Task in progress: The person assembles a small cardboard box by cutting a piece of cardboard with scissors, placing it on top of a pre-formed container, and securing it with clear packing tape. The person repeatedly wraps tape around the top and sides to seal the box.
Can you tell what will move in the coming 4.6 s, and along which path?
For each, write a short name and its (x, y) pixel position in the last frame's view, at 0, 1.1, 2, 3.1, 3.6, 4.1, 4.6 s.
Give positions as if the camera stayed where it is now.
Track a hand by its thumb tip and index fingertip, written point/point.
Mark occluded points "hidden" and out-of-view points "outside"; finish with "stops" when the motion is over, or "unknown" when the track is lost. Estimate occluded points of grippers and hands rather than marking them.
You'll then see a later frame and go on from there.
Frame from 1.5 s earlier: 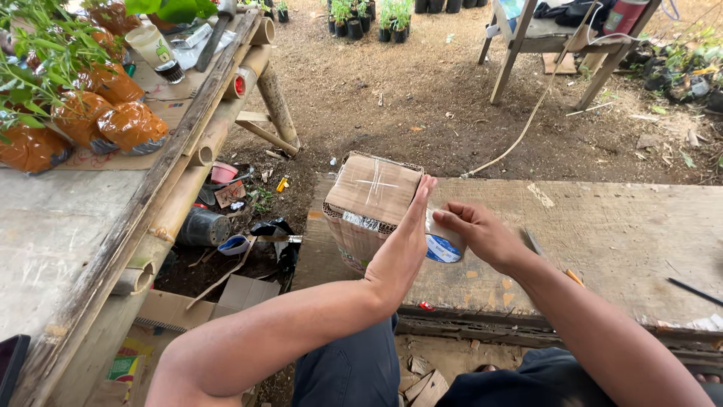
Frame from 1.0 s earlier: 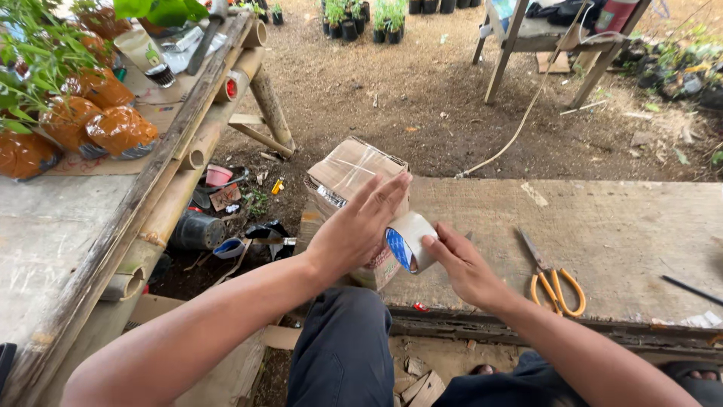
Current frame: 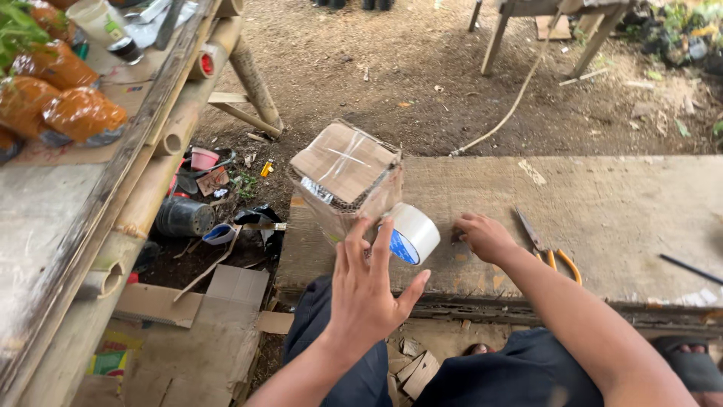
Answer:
tall cardboard box: (347, 190) (347, 190) (347, 190) (347, 190) (381, 188) (358, 195) (358, 195)
clear tape roll with blue core: (411, 234) (419, 233) (421, 235) (259, 198) (371, 282) (397, 253) (449, 249)
small cutter blade: (456, 235) (413, 188) hidden (432, 240) (432, 240) hidden hidden
left hand: (424, 272)/(386, 219) (440, 255)/(395, 202) (441, 254)/(408, 201) (214, 211)/(253, 163) (336, 287)/(372, 237) (371, 219)/(369, 188) (315, 117)/(309, 97)
right hand: (455, 235)/(447, 225) (436, 188)/(424, 183) (422, 182)/(419, 129) (367, 253)/(428, 154) (420, 132)/(407, 122) (415, 310)/(416, 262) (459, 233)/(463, 243)

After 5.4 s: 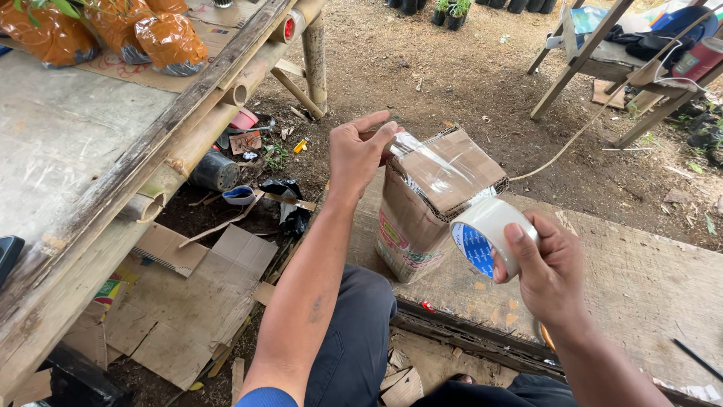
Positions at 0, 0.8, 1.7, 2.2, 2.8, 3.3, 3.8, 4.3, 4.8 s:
tall cardboard box: (434, 203) (431, 203) (485, 213) (476, 215) (474, 210) (449, 200) (432, 189) (432, 197) (430, 198)
clear tape roll with blue core: (491, 240) (482, 243) (529, 262) (506, 275) (515, 284) (508, 264) (467, 254) (456, 272) (456, 272)
small cutter blade: (493, 267) (493, 267) (493, 267) (493, 267) (493, 267) (493, 267) (493, 267) (493, 267) (493, 247)
left hand: (393, 127)/(389, 112) (389, 152)/(385, 137) (450, 238)/(450, 160) (446, 236)/(444, 169) (492, 262)/(509, 205) (474, 259)/(487, 216) (441, 228)/(456, 204) (425, 246)/(459, 220) (435, 302)/(450, 266)
right hand: (514, 228)/(497, 238) (502, 238)/(490, 250) (560, 263)/(531, 280) (511, 253)/(516, 283) (501, 246)/(492, 261) (503, 239)/(495, 247) (480, 249)/(465, 236) (484, 264)/(469, 242) (479, 260)/(486, 257)

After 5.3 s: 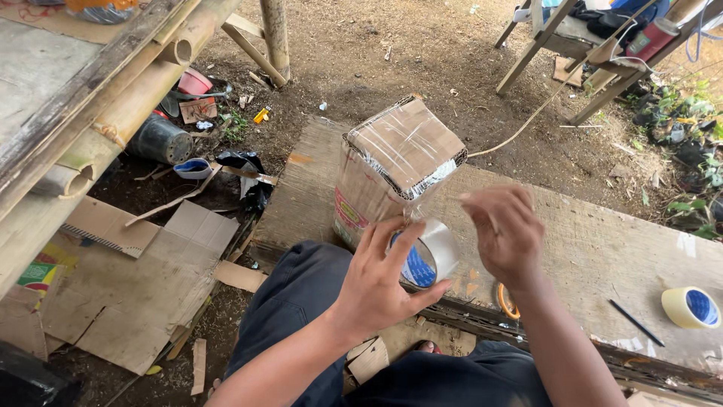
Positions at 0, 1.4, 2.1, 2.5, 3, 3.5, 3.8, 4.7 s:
clear tape roll with blue core: (426, 252) (401, 293) (401, 296) (399, 274) (455, 214) (479, 203) (481, 178) (473, 190)
small cutter blade: (458, 199) hidden hidden (448, 239) stops
left hand: (447, 285)/(423, 225) (411, 320)/(396, 262) (404, 328)/(409, 269) (407, 244)/(416, 209) (406, 74)/(396, 40) (368, 39)/(367, 27) (366, 66)/(376, 69) (364, 100)/(375, 111)
right hand: (462, 204)/(466, 201) (407, 219)/(425, 158) (456, 190)/(447, 187) (454, 242)/(460, 207) (463, 229)/(459, 233) (498, 196)/(483, 203) (508, 168)/(493, 180) (500, 186)/(488, 199)

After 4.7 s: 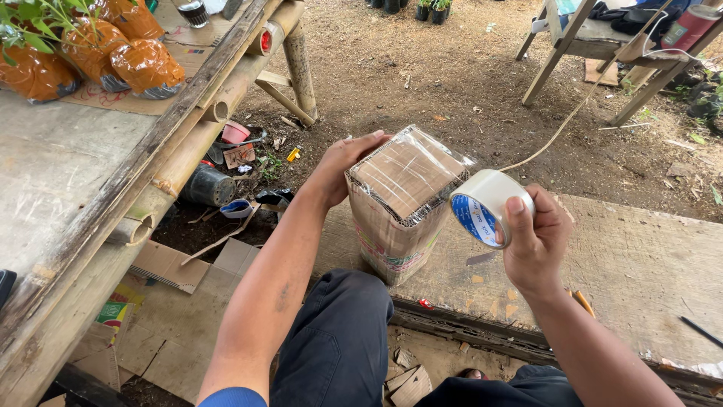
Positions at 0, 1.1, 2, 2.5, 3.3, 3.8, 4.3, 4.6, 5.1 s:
tall cardboard box: (403, 203) (395, 213) (391, 216) (389, 218) (395, 221) stops
clear tape roll with blue core: (491, 208) (489, 204) (483, 209) (475, 222) (493, 211) (490, 218) (484, 226) stops
left hand: (378, 133)/(391, 141) (419, 123)/(417, 138) (414, 132)/(411, 146) (413, 133)/(410, 145) (422, 135)/(417, 147) (420, 141)/(417, 155) (417, 142)/(410, 156) (421, 146)/(410, 158) (419, 149)/(408, 161)
right hand: (518, 201)/(509, 215) (524, 187)/(516, 203) (513, 195)/(505, 207) (491, 210)/(476, 210) (506, 181)/(492, 195) (507, 187)/(487, 199) (492, 198)/(480, 215) (496, 201)/(482, 214) (495, 208)/(486, 229)

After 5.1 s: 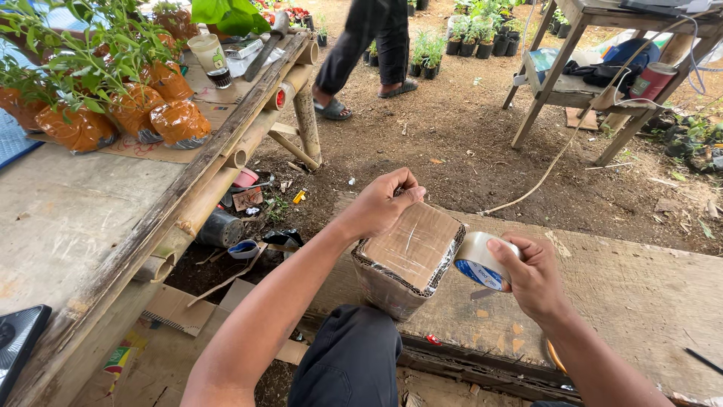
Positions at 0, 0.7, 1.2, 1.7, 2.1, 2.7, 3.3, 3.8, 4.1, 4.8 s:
tall cardboard box: (404, 258) (401, 260) (402, 256) (409, 252) (401, 239) (399, 237) (398, 230) (389, 243) (397, 243) (396, 229)
clear tape roll with blue core: (486, 261) (478, 262) (477, 270) (469, 275) (474, 280) (463, 289) (450, 289) (399, 309) (399, 309) (408, 310)
left hand: (422, 192)/(412, 202) (433, 192)/(435, 175) (453, 254)/(465, 199) (437, 255)/(429, 171) (441, 257)/(471, 216) (429, 267)/(462, 237) (406, 279)/(446, 254) (438, 280)/(426, 188) (418, 283)/(412, 198) (420, 325)/(401, 280)
right hand: (495, 245)/(489, 265) (477, 240)/(472, 255) (477, 241)/(468, 261) (468, 248)/(455, 258) (468, 251)/(455, 265) (465, 273)/(455, 282) (451, 264)/(445, 235) (446, 261)/(426, 247) (488, 287)/(493, 264) (478, 308)/(485, 305)

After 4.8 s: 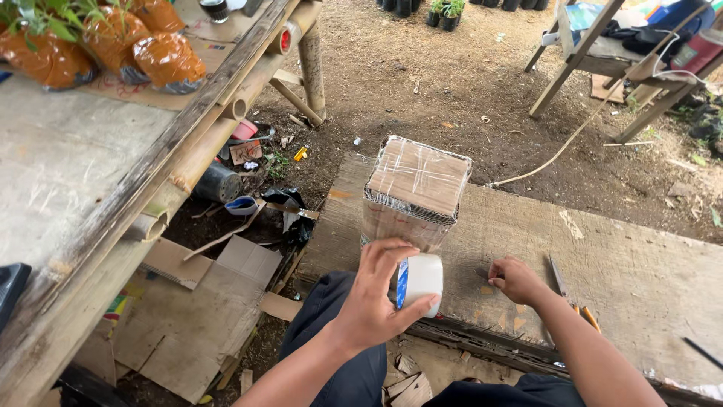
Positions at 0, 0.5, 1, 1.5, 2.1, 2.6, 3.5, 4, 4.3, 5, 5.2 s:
tall cardboard box: (412, 198) (412, 198) (412, 198) (412, 198) (400, 202) (407, 207) (406, 210) (408, 211) (396, 215) (396, 209) (394, 206)
clear tape roll with blue core: (419, 284) (424, 288) (419, 290) (420, 290) (393, 290) (406, 332) (424, 368) (464, 335) hidden hidden hidden
small cutter blade: (489, 277) (507, 221) (442, 253) (474, 256) (516, 274) stops
left hand: (429, 299)/(412, 252) (443, 298)/(425, 254) (438, 293)/(430, 260) (441, 295)/(440, 263) (398, 290)/(400, 258) (415, 334)/(425, 307) (438, 377)/(442, 353) (465, 350)/(473, 320) (443, 337)/(449, 318) (437, 350)/(450, 328) (422, 365)/(449, 328)
right hand: (482, 279)/(489, 277) (508, 228)/(504, 221) (467, 267)/(454, 249) (480, 264)/(477, 258) (397, 249)/(441, 174) (408, 252)/(447, 173) (423, 255)/(453, 170) (404, 260)/(455, 167) (402, 279)/(450, 185) (400, 264)/(466, 164) (421, 247)/(479, 162)

